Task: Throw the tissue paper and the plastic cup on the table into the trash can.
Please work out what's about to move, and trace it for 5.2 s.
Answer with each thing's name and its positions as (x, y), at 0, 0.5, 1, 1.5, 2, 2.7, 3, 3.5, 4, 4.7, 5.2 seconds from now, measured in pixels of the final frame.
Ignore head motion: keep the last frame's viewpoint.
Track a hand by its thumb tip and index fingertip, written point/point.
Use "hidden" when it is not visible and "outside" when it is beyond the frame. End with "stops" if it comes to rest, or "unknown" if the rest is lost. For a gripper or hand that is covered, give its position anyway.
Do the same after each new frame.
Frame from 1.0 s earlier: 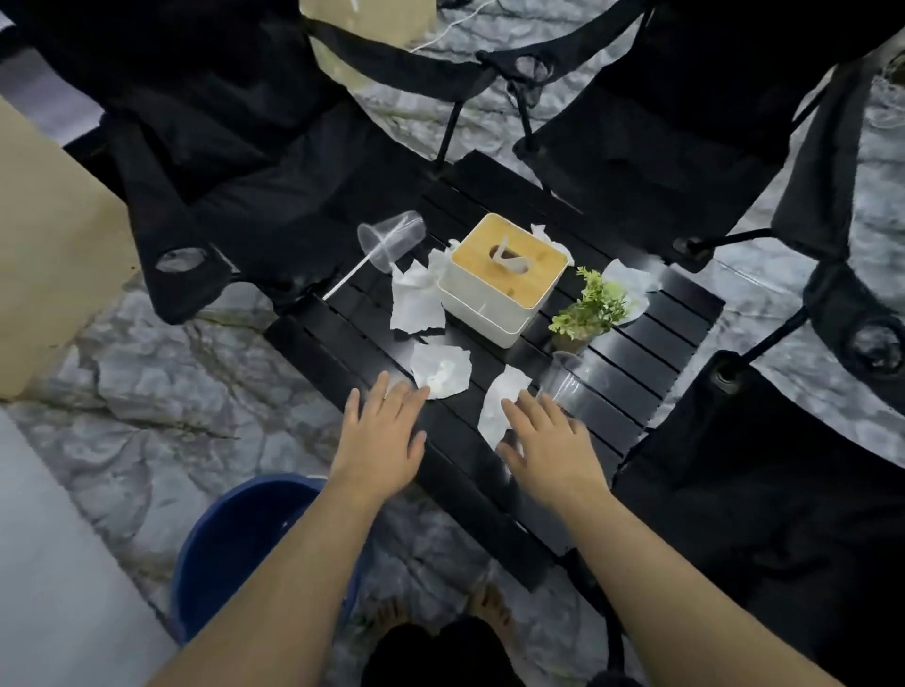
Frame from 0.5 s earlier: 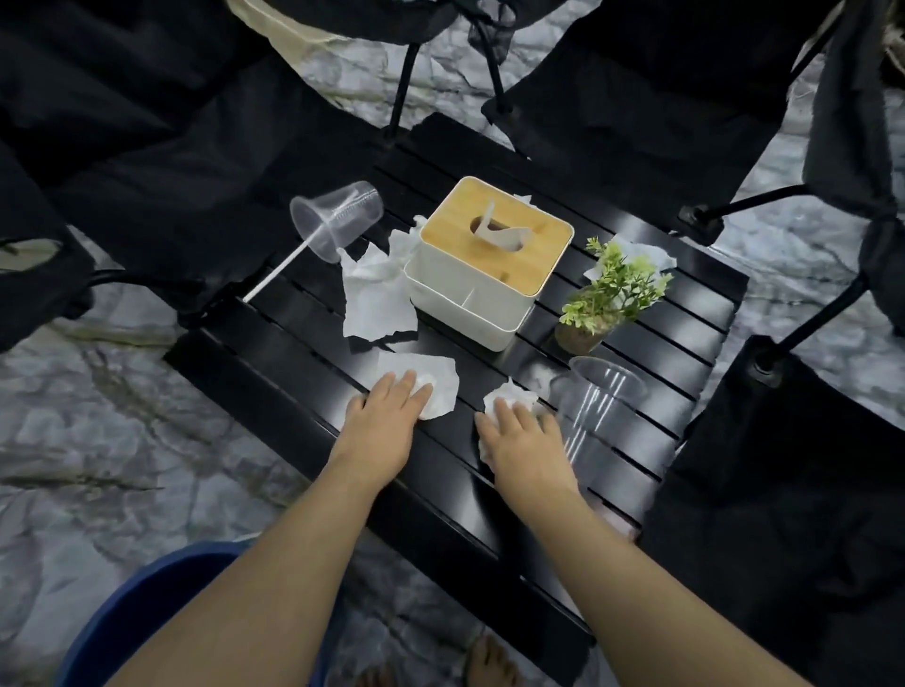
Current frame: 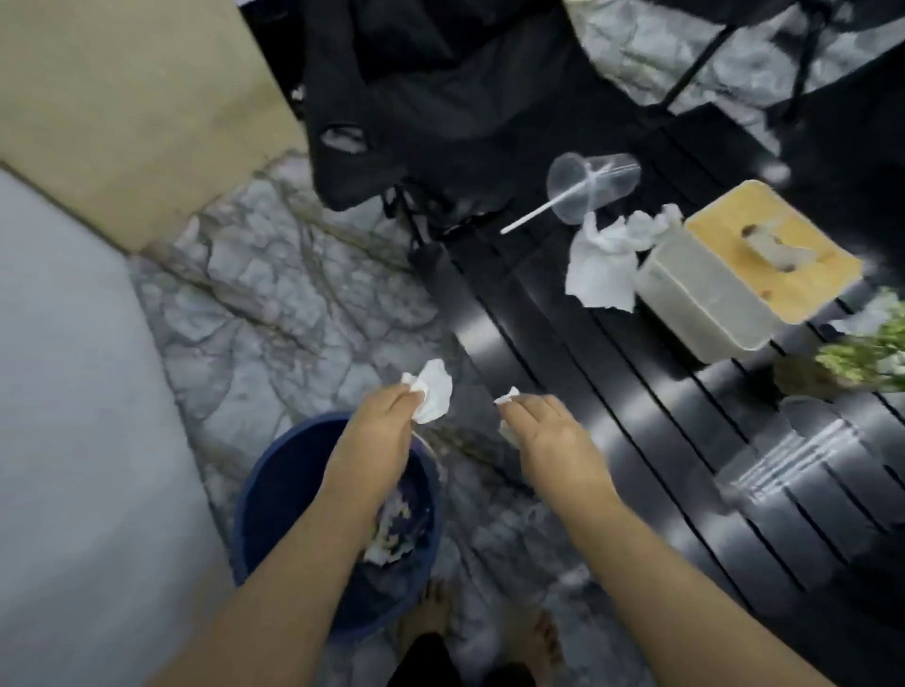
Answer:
white tissue: (430, 390) (303, 515) hidden hidden hidden hidden hidden hidden hidden hidden hidden
white tissue: (506, 411) (362, 486) hidden hidden hidden hidden hidden hidden hidden hidden hidden
clear plastic cup: (782, 456) (782, 456) (782, 456) (782, 456) (808, 462) (753, 438) (605, 435) (296, 526) hidden hidden hidden
white tissue: (870, 316) (870, 316) (870, 316) (870, 316) (870, 316) outside (751, 461) (377, 497) hidden hidden hidden
white tissue: (601, 266) (601, 266) (601, 266) (601, 266) (601, 266) (601, 266) (601, 266) (601, 266) (601, 266) (601, 266) (561, 275)
left hand: (398, 414)/(417, 395) (314, 553)/(305, 509) (460, 411)/(467, 395) (889, 479)/(830, 422) (851, 501)/(837, 398) (795, 475)/(769, 374) (653, 470)/(604, 369) (318, 537)/(274, 493) (326, 473)/(305, 436) (599, 272)/(603, 234) (552, 269)/(567, 264)
right hand: (531, 469)/(506, 426) (369, 520)/(353, 495) (547, 434)/(542, 419) outside outside outside (772, 521)/(766, 519) (387, 525)/(376, 523) (396, 480)/(394, 455) (691, 299)/(693, 261) (636, 187)/(628, 145)

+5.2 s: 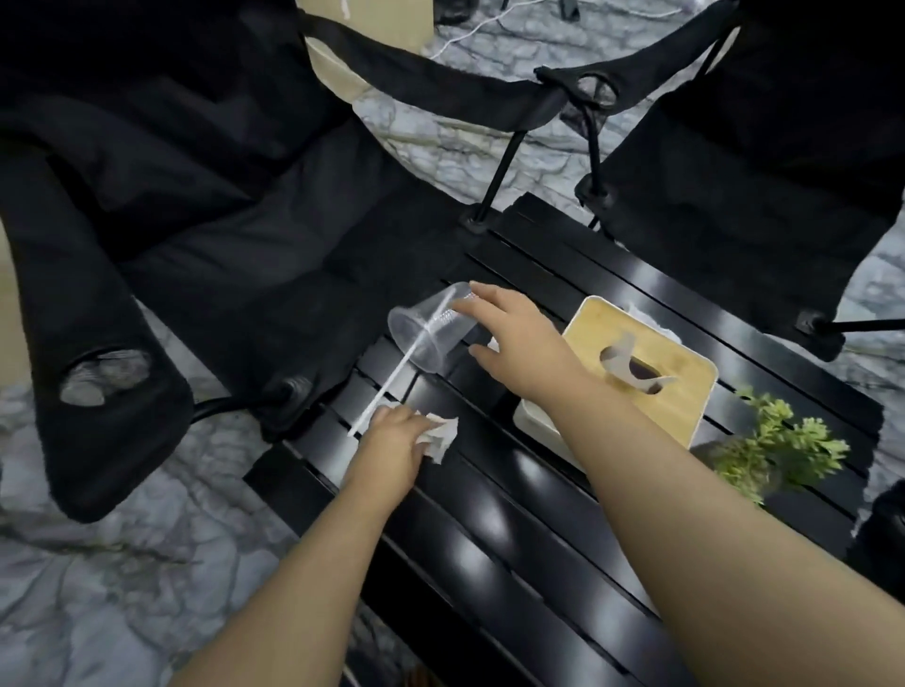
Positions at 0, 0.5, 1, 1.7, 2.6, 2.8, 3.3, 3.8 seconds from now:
white tissue: (436, 435) (400, 441) outside outside hidden hidden hidden hidden
lidded plastic cup with straw: (434, 326) (416, 328) (300, 568) outside hidden hidden hidden hidden
crumpled white tissue: (513, 352) (513, 352) (513, 352) (513, 352) (513, 352) (513, 352) (528, 342) (539, 304)
crumpled white tissue: (651, 322) (651, 322) (651, 322) (651, 322) (651, 322) (651, 322) (640, 324) (674, 280)
left hand: (422, 438)/(437, 422) (376, 440)/(390, 439) outside outside (553, 379)/(554, 325) (523, 315)/(536, 278) (521, 345)/(538, 324) (528, 307)/(534, 308)
right hand: (478, 343)/(454, 299) (437, 340)/(415, 282) (305, 648)/(302, 519) outside (773, 371)/(764, 302) (719, 306)/(693, 255) (657, 338)/(623, 320) (694, 281)/(683, 268)

